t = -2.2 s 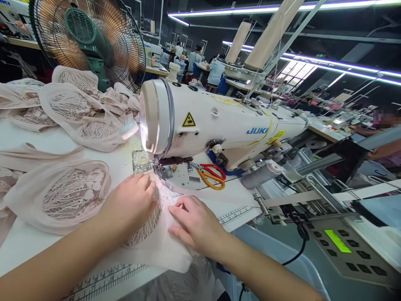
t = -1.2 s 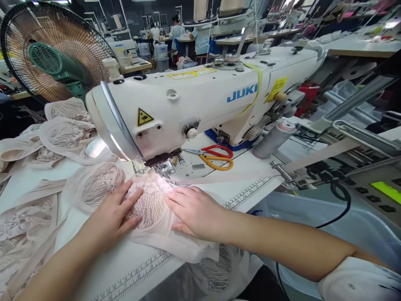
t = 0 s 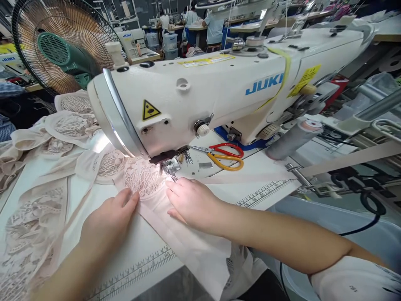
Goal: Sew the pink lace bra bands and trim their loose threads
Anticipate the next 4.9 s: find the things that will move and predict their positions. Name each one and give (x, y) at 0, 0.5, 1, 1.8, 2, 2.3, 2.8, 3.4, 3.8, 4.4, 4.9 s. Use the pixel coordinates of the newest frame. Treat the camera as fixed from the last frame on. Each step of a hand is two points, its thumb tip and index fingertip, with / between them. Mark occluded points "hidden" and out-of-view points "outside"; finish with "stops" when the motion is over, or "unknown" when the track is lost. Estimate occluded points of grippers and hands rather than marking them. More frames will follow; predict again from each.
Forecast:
pink lace bra: (145, 184) (145, 182) (144, 178) (137, 175) (138, 174) (133, 171) (133, 168) (129, 162) (128, 159) (128, 159) (125, 155)
left hand: (123, 209)/(136, 195) (126, 196)/(133, 188) (127, 182)/(132, 179) (187, 231)/(183, 200) (180, 230)/(180, 200) (171, 219)/(175, 194) (173, 231)/(181, 210) (155, 202)/(169, 194) (155, 192)/(166, 186) (154, 192)/(165, 188) (150, 183)/(161, 179)
right hand: (168, 212)/(174, 202) (163, 209)/(171, 199) (163, 209)/(171, 197) (201, 230)/(193, 219) (203, 230)/(196, 222) (202, 219)/(195, 216) (196, 217)/(190, 211) (179, 201)/(186, 200) (175, 197)/(180, 191) (172, 199)/(172, 180) (172, 205)/(170, 178)

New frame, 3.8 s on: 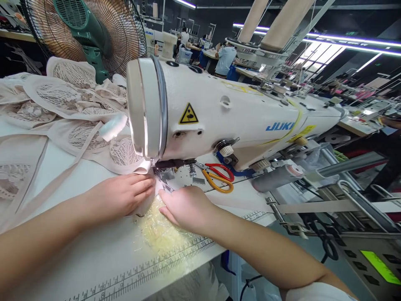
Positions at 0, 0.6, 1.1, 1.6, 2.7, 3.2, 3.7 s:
pink lace bra: (122, 152) (121, 152) (120, 147) (107, 146) hidden (100, 142) (17, 205)
red and yellow handled scissors: (214, 175) (214, 175) (214, 175) (212, 174) hidden hidden (247, 258)
left hand: (143, 197)/(156, 192) (141, 197)/(154, 194) (140, 185)/(151, 184) (128, 176)/(147, 175) unknown
right hand: (163, 207)/(169, 201) (159, 209)/(162, 187) (157, 215)/(161, 185) (220, 181)/(215, 175) unknown

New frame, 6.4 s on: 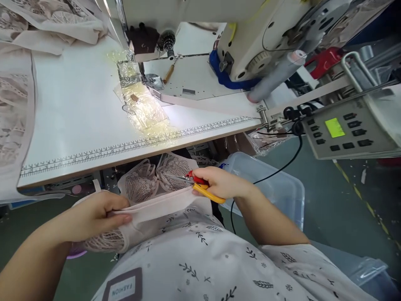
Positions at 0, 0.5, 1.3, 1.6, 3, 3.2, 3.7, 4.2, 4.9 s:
pink lace bra: (147, 211) (149, 202) (156, 179) (159, 175) (170, 181) (176, 182) (153, 180) (147, 182) (166, 184)
red and yellow handled scissors: (199, 185) (191, 177) (200, 176) (199, 173) (208, 175) (212, 171) (197, 169) stops
right hand: (194, 191)/(203, 186) (193, 182)/(195, 180) (191, 183)/(195, 177) (190, 184)/(201, 175) (193, 193)/(212, 179) (198, 182)/(216, 172) (187, 175)/(200, 174) (183, 180)/(191, 174) (186, 173)/(196, 175)

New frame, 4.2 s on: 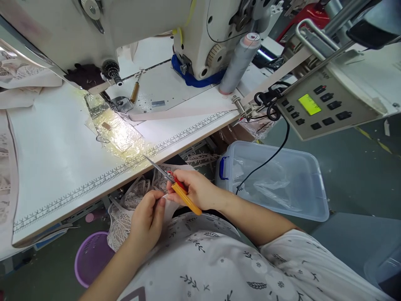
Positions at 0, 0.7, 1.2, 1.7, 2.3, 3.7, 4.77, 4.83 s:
pink lace bra: (128, 213) (150, 208) (152, 211) (156, 215) (155, 218) (147, 215) (144, 212) (143, 208)
red and yellow handled scissors: (177, 187) (177, 188) (178, 188) (172, 190) (166, 190) (182, 180) (169, 205) (155, 219)
left hand: (162, 199)/(166, 200) (161, 199)/(156, 198) (164, 196)/(160, 198) (163, 197)/(158, 200) (154, 200)/(160, 201) (143, 211)/(150, 211) (142, 221)/(142, 225) (143, 223)/(141, 225)
right hand: (163, 203)/(174, 192) (166, 193)/(178, 192) (167, 198)/(181, 192) (165, 199)/(172, 192) (159, 201)/(165, 191) (169, 191)/(174, 184) (166, 207)/(158, 207) (160, 213)/(156, 214)

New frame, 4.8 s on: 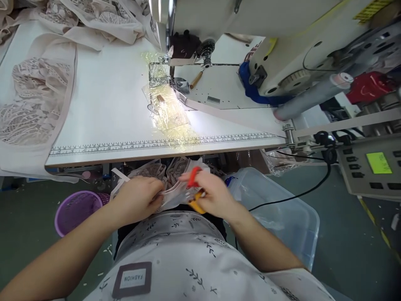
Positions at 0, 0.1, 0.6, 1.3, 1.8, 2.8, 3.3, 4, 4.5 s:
pink lace bra: (166, 188) (165, 184) (159, 189) (153, 203) (153, 202) (160, 212) (158, 212) (159, 207) (163, 199)
red and yellow handled scissors: (194, 192) (175, 199) (174, 191) (190, 198) (201, 205) (211, 216) (208, 214) (205, 215) (201, 202)
left hand: (160, 196)/(157, 198) (161, 197)/(156, 199) (149, 195)/(148, 199) (120, 202)/(117, 212) (123, 195)/(114, 199) (115, 224)/(125, 218) (114, 218)/(120, 215) (121, 200)/(118, 203) (132, 199)/(136, 206)
right hand: (190, 192)/(183, 190) (181, 196)/(178, 194) (176, 196)/(178, 192) (188, 203)/(187, 203) (199, 198)/(197, 204) (207, 208)/(205, 215) (204, 209)/(206, 215) (197, 210)/(198, 214) (194, 205)/(196, 204)

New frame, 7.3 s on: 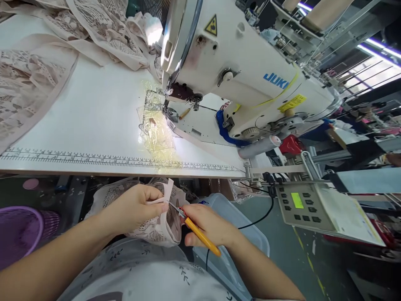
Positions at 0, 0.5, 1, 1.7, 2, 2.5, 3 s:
pink lace bra: (150, 219) (151, 221) (151, 222) (162, 213) (163, 212) (157, 211) (156, 214)
red and yellow handled scissors: (191, 223) (192, 223) (189, 225) (195, 215) (193, 217) (177, 214) (180, 219)
left hand: (168, 205)/(156, 215) (171, 207)/(165, 215) (170, 207)/(155, 214) (159, 209)/(158, 212) (158, 206)/(158, 210) (152, 204)/(156, 201) (144, 201)/(142, 193)
right hand: (183, 245)/(188, 227) (175, 240)/(191, 226) (172, 234)/(191, 228) (182, 226)/(199, 217) (179, 229)/(200, 218) (159, 223)/(174, 219) (159, 236)/(172, 224)

